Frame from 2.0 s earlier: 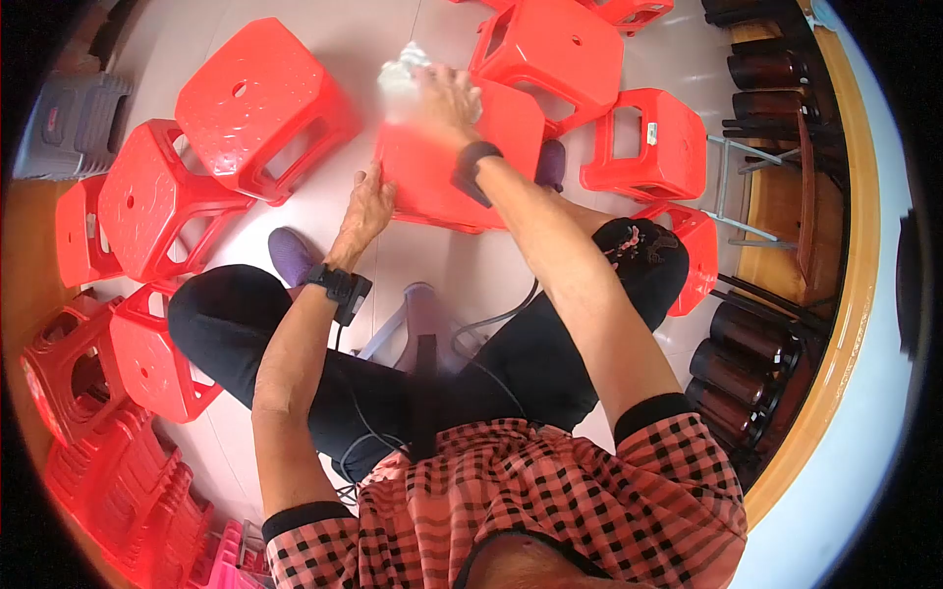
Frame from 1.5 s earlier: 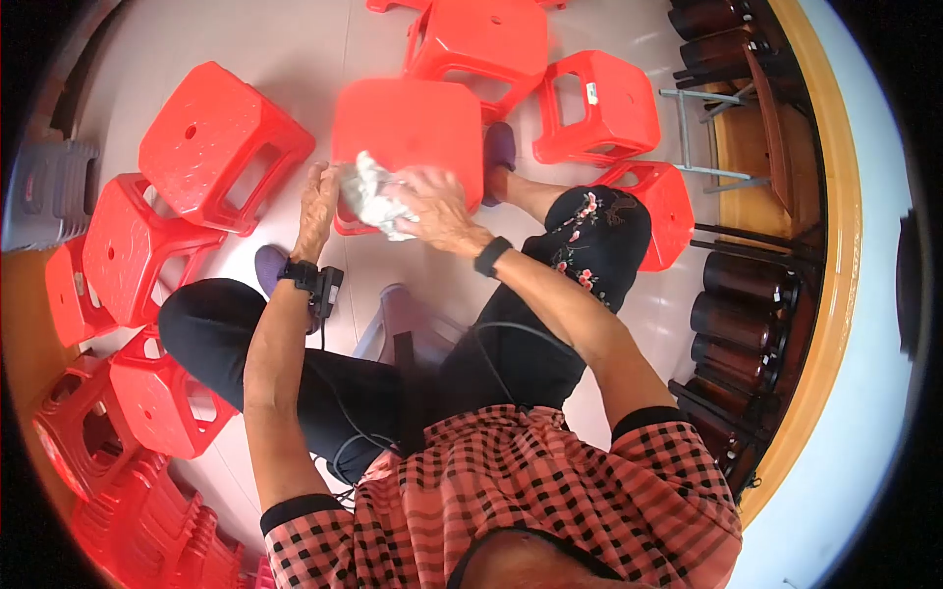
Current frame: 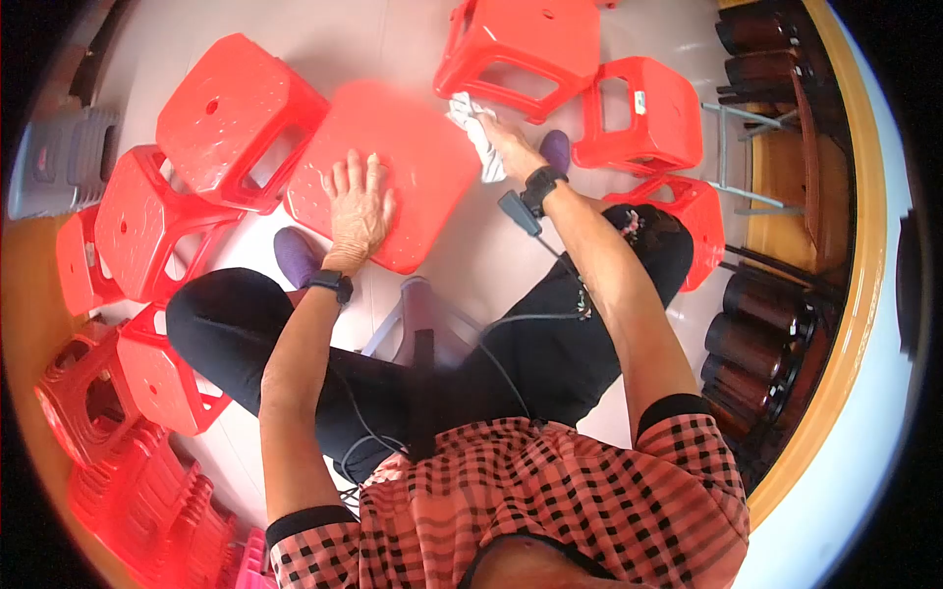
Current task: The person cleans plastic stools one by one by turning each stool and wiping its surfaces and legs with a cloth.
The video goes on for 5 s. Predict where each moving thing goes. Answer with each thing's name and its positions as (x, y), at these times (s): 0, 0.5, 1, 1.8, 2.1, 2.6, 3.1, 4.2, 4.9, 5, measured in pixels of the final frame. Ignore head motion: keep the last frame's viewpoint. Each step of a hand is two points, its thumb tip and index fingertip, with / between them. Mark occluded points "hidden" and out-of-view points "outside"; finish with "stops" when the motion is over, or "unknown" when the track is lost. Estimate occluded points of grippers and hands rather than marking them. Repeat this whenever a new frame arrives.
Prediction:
white cloth: (474, 133) (321, 85) (459, 110) (480, 162) (480, 172) (448, 224) (418, 273) (447, 159) (480, 169) (450, 169)
red plastic stool: (383, 174) (376, 181) (392, 173) (393, 171) (391, 172) (393, 171) (385, 169) (376, 170) (446, 173) (456, 182)
left hand: (388, 193)/(372, 156) (388, 192)/(371, 154) (390, 192)/(374, 155) (389, 188)/(372, 152) (389, 187)/(372, 152) (390, 185)/(374, 149) (388, 180)/(370, 145) (279, 191)/(304, 198) (362, 164)/(397, 155) (381, 171)/(413, 161)
right hand: (474, 116)/(466, 125) (334, 96)/(332, 69) (465, 117)/(470, 108) (480, 168)/(478, 161) (481, 173)/(485, 169) (449, 208)/(455, 201) (417, 252)/(406, 255) (458, 194)/(464, 153) (480, 208)/(502, 172) (463, 219)/(481, 176)

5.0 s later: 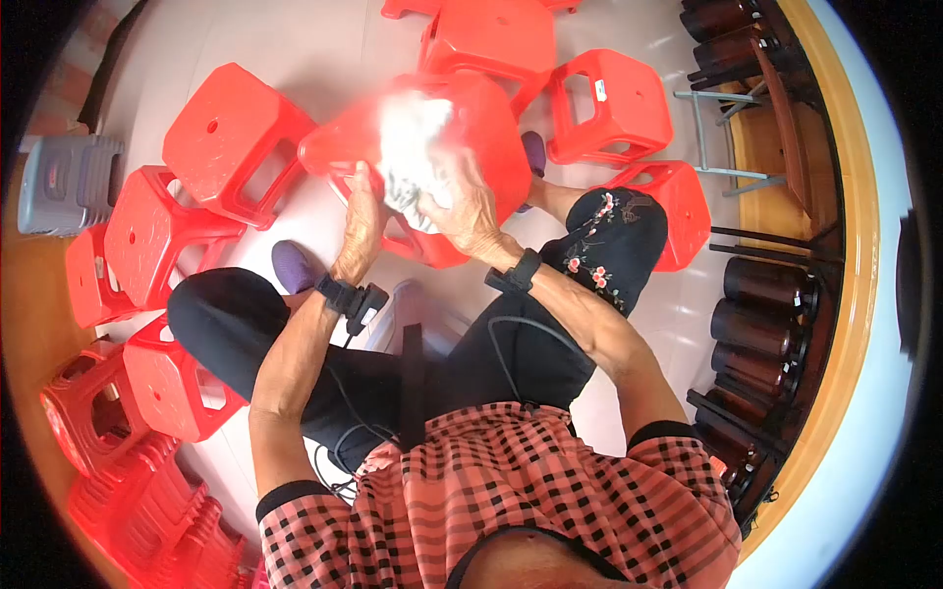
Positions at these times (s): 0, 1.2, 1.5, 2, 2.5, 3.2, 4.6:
white cloth: (411, 150) (399, 151) (403, 152) (478, 118) (523, 146) (428, 118) (472, 175)
red plastic stool: (420, 165) (441, 207) (455, 196) (435, 171) (429, 162) (394, 168) (425, 191)
left hand: (355, 161)/(385, 156) (365, 184)/(387, 194) (359, 187)/(381, 188) (342, 173)/(359, 172) (338, 164)/(355, 162) (443, 213)/(423, 201) (455, 255)/(451, 243)
right hand: (428, 194)/(438, 153) (418, 163)/(416, 132) (427, 176)/(420, 145) (489, 134)/(503, 110) (522, 144)/(540, 135) (441, 151)/(450, 124) (503, 177)/(501, 152)

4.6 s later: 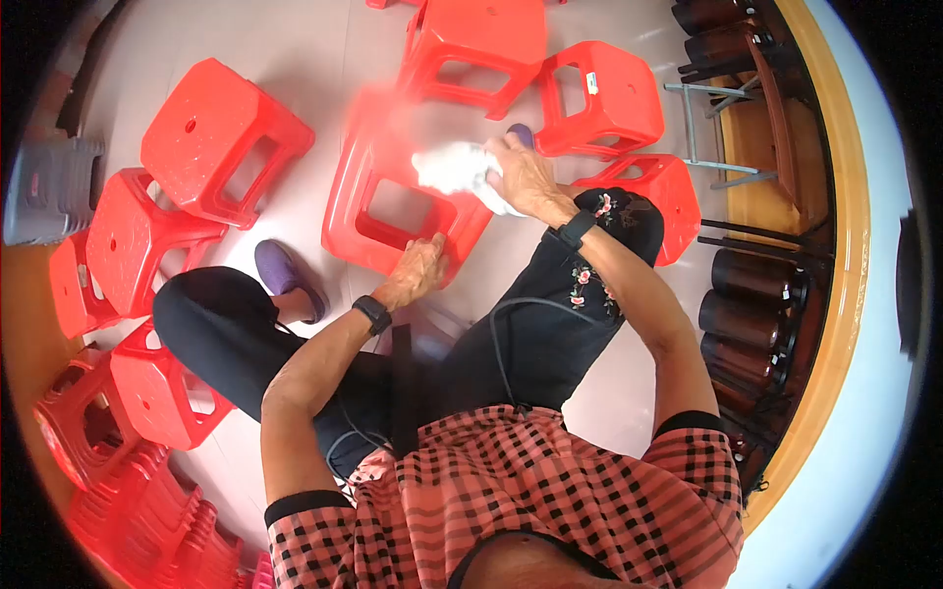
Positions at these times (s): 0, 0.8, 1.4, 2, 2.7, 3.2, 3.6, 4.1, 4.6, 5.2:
white cloth: (461, 172) (509, 109) (421, 138) (455, 155) (372, 139) (390, 182) (418, 212) (459, 208) (454, 200) (378, 118)
red plastic stool: (411, 188) (421, 170) (388, 193) (396, 197) (399, 210) (401, 198) (401, 178) stops
left hand: (443, 255)/(439, 242) (436, 165)/(434, 163) (444, 218)/(438, 212) (410, 231)/(432, 236) (433, 251)/(449, 252) (431, 241)/(443, 244) (436, 249)/(439, 246) (456, 259)/(448, 255) (374, 187)/(317, 176) (340, 179)/(294, 152)
right hand: (494, 174)/(491, 148) (521, 111)/(532, 102) (434, 139)/(442, 108) (464, 136)/(466, 116) (405, 112)/(394, 103) (420, 177)/(409, 159) (469, 233)/(454, 206) (492, 221)/(490, 185) (472, 209)/(474, 178) (417, 120)/(416, 96)

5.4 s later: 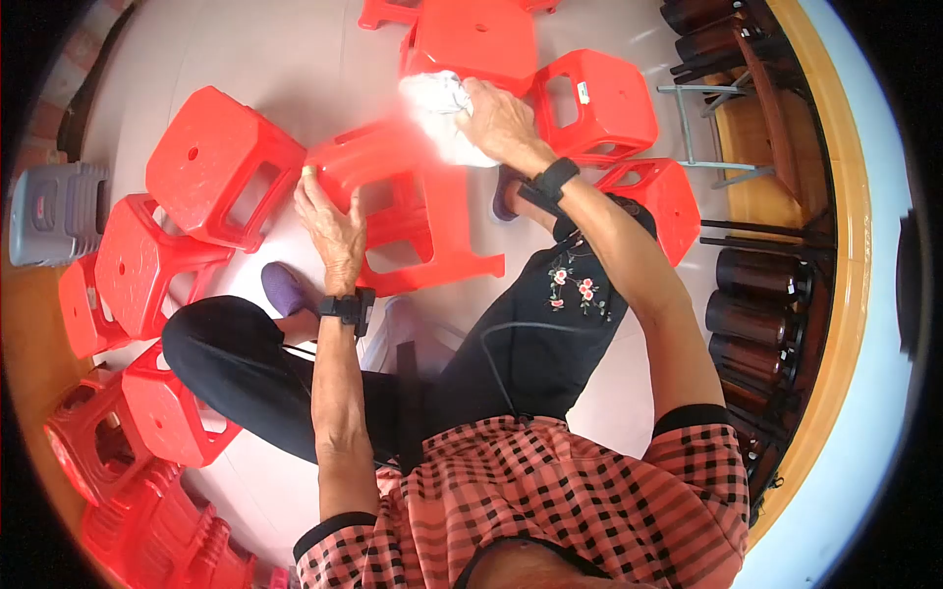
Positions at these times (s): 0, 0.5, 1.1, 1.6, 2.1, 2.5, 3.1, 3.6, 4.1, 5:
white cloth: (443, 115) (369, 178) (535, 175) (503, 188) (438, 223) (470, 216) (409, 157) (385, 188) (337, 225) (410, 206)
red plastic stool: (401, 203) (424, 236) (431, 217) (420, 207) (404, 178) (408, 185) (407, 182) (399, 185) (415, 175) (415, 186)
left hand: (354, 197)/(308, 168) (360, 220)/(325, 184) (351, 221)/(322, 179) (341, 200)/(312, 166) (333, 210)/(331, 215) (363, 213)/(372, 219) (367, 223)/(381, 223) stops
right hand: (464, 113)/(470, 92) (401, 176)/(383, 162) (545, 167)/(523, 156) (479, 177)/(467, 170) (422, 228)/(433, 191) (473, 200)/(478, 179) (444, 154)/(430, 147) (406, 191)/(396, 178) (356, 197)/(339, 197) (431, 213)/(422, 196)

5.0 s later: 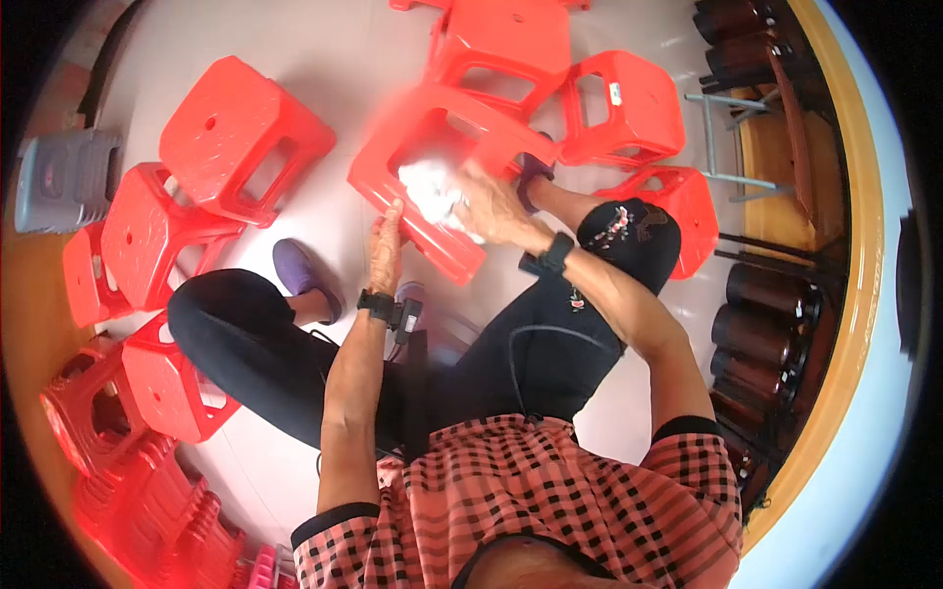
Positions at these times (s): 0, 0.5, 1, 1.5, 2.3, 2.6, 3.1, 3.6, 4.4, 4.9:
white cloth: (438, 194) (388, 119) (391, 107) (431, 166) (365, 133) (489, 83) (456, 76) (368, 227) (436, 103) (432, 108)
red plastic stool: (445, 174) (414, 182) (398, 157) (374, 143) (303, 78) (265, 83) (260, 91) stops
red plastic stool: (500, 47) (500, 47) (500, 47) (500, 47) (500, 47) (495, 38) (477, 48) (407, 140) (394, 152) (398, 157)
left hand: (395, 207)/(405, 205) (398, 203)/(403, 208) (431, 210)/(405, 193) (420, 243)/(385, 224) (322, 152)/(291, 144) (284, 141)/(259, 139) (277, 157)/(251, 160) (308, 178)/(323, 182) (324, 188)/(358, 179) (324, 194)/(365, 185)
right hand: (459, 204)/(451, 185) (392, 104)/(378, 111) (402, 92)/(375, 102) (447, 162)/(409, 169) (382, 128)/(377, 137) (497, 62)/(476, 56) (472, 57)/(449, 54) (379, 200)/(355, 203) (439, 139)/(438, 111) (447, 135)/(432, 112)

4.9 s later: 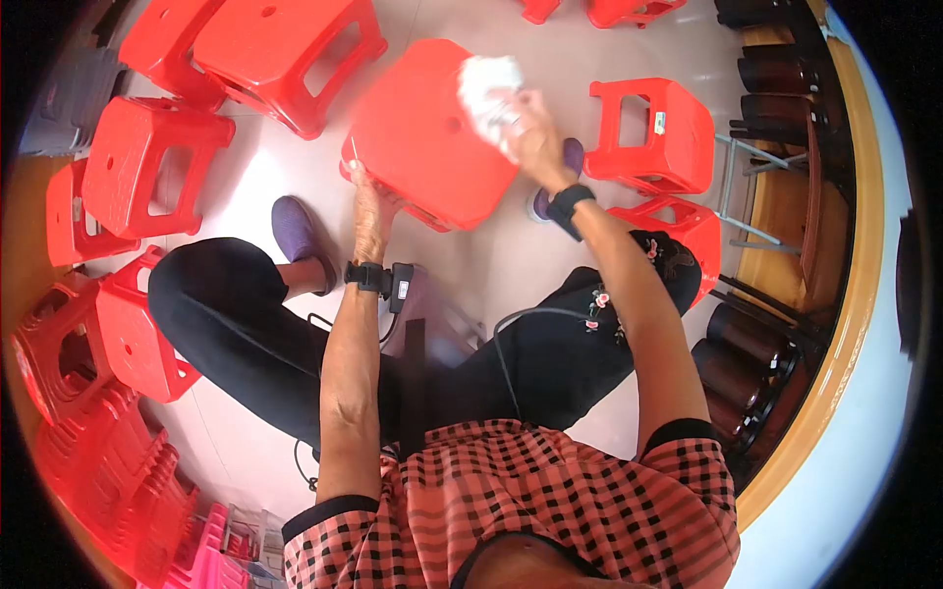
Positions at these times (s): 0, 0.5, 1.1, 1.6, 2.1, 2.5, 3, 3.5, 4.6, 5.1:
white cloth: (491, 96) (335, 118) (542, 121) (490, 177) (556, 127) (483, 97) (525, 147) (506, 176) (424, 238) (547, 162)
red plastic stool: (432, 135) (448, 130) (460, 138) (453, 97) (424, 176) (417, 190) (408, 149) (447, 186) (417, 186) (449, 181)
left hand: (350, 161)/(393, 159) (352, 168)/(383, 160) (414, 178)/(427, 173) (375, 114)/(409, 117) (374, 64)/(392, 94) (393, 71)/(451, 79) (432, 95)/(466, 116) (488, 189)/(480, 189) (333, 162)/(368, 159) (413, 166)/(414, 181)
right hand: (499, 128)/(490, 100) (365, 147)/(347, 128) (550, 126)/(563, 111) (486, 200)/(513, 169) (563, 141)/(581, 121) (493, 145)/(497, 105) (525, 165)/(548, 138) (509, 190)/(525, 161) (442, 259)/(433, 221) (555, 162)/(562, 147)

